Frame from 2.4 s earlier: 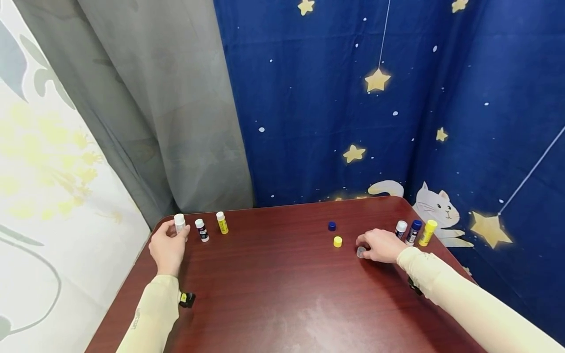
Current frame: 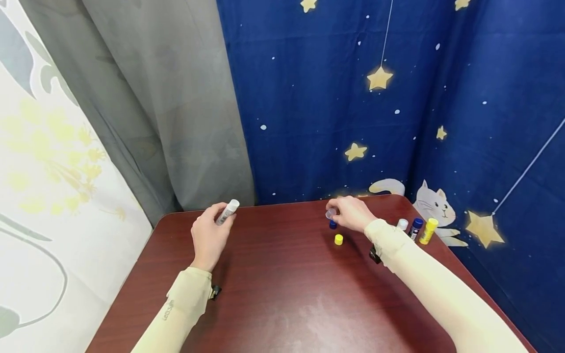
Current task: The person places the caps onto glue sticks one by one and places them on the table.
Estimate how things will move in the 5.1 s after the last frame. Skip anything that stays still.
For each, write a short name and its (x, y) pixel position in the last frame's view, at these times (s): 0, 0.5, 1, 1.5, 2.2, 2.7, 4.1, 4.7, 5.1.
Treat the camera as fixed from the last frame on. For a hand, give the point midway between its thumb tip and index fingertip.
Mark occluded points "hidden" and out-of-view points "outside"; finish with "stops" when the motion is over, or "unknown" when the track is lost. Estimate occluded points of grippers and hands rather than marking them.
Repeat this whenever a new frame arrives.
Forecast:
white glue stick: (227, 212) (236, 214) (245, 214) (250, 215) (256, 218) (261, 222) (272, 226) stops
translucent cap: (331, 213) (322, 211) (313, 209) (304, 208) (294, 210) (288, 213) (286, 218) (282, 221) (281, 223)
left hand: (226, 211) (235, 213) (244, 213) (248, 214) (253, 218) (257, 221) (268, 227) stops
right hand: (324, 215) (315, 213) (306, 210) (297, 209) (288, 211) (281, 215) (278, 221) stops

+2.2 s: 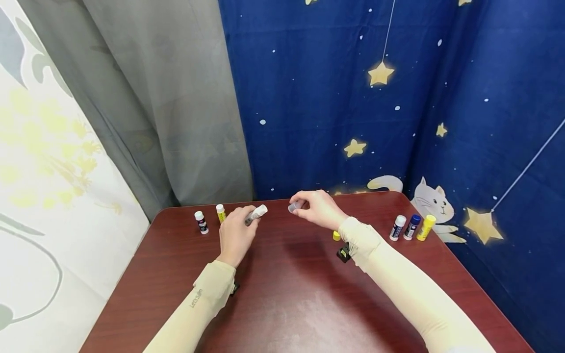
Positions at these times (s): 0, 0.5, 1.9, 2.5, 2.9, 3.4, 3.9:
white glue stick: (255, 215) (260, 219) (271, 223) stops
translucent cap: (294, 207) (287, 210) (286, 215) (282, 217) (280, 220) stops
left hand: (252, 215) (256, 218) (267, 224) stops
right hand: (287, 208) (281, 212) (278, 218) stops

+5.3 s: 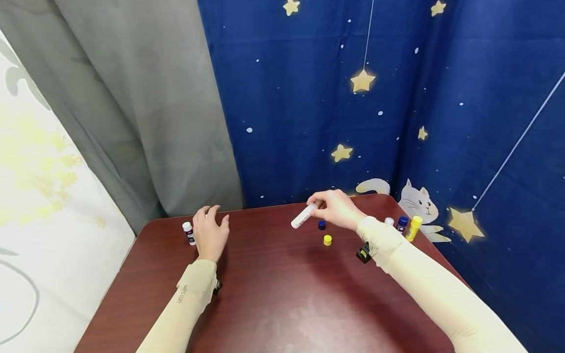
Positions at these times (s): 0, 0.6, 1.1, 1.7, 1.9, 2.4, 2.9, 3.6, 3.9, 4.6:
white glue stick: (302, 218) (327, 213) (344, 213) (356, 222) (357, 222) (362, 225) (367, 228) stops
translucent cap: (312, 208) (336, 206) (352, 208) (362, 215) (363, 215) (365, 217) (371, 221) (372, 223) hidden hidden
yellow glue stick: hidden hidden hidden (211, 218) (210, 220) (210, 221) (211, 220) (212, 213) (213, 212) (217, 207)
left hand: (218, 212) (211, 212) (209, 210) (206, 215) (206, 221) (206, 224) (207, 223) (208, 215) (209, 214) (215, 208)
right hand: (304, 209) (327, 207) (345, 210) (354, 218) (355, 219) (358, 220) (364, 224) (367, 226) (361, 224) (335, 228)

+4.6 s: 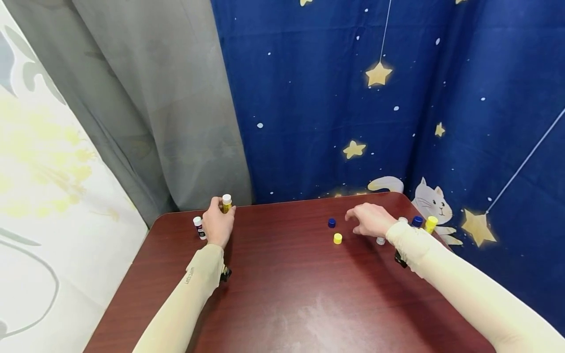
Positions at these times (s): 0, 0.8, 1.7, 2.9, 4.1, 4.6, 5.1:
yellow glue stick: (227, 204) (238, 200) (245, 205) (253, 215) (263, 220) (266, 222) (270, 227)
yellow cap: hidden (336, 239) (331, 232) (312, 215) (295, 215) (289, 217) (286, 219)
left hand: (224, 204) (236, 199) (244, 203) (251, 214) (259, 220) (263, 223) (266, 228)
right hand: (345, 227) (331, 242) (324, 232) (305, 216) (288, 217) (283, 219) (280, 221)

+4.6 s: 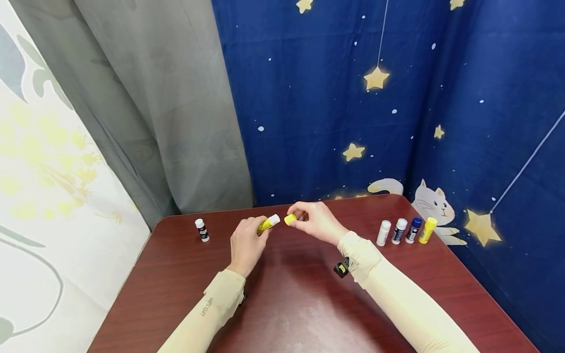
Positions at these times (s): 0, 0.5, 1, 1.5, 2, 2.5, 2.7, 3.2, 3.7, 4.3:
yellow glue stick: (267, 224) (272, 228) (272, 229) (271, 230) (272, 231) (272, 231) (272, 232) (273, 232) (274, 226) (294, 224)
yellow cap: (290, 219) (287, 221) (286, 222) (285, 224) (282, 225) (281, 226) (280, 227) (281, 227) (286, 219) (304, 215)
left hand: (264, 225) (267, 229) (267, 230) (267, 231) (268, 232) (268, 232) (268, 232) (268, 233) (265, 224) (242, 213)
right hand: (284, 220) (281, 222) (281, 222) (279, 225) (277, 227) (276, 227) (276, 228) (275, 228) (280, 221) (298, 218)

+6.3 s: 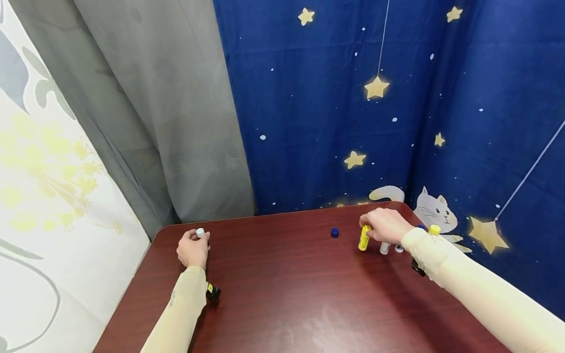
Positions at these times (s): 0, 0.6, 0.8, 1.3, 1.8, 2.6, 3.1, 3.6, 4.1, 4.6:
dark blue glue stick: (201, 235) (201, 236) (201, 235) (201, 230) (201, 226) (208, 213) (215, 207) (218, 207) (220, 209) (226, 210)
dark blue cap: (335, 232) (335, 232) (335, 232) (335, 232) (335, 232) (335, 232) (335, 232) (332, 231) (330, 229) (327, 222)
left hand: (196, 232) (197, 235) (199, 233) (200, 232) (201, 226) (210, 215) (216, 209) (220, 208) (225, 209) (229, 210)
right hand: (359, 232) (366, 235) (368, 235) (364, 232) (349, 218) (324, 220) (325, 224) (326, 228) (328, 230) (321, 221)

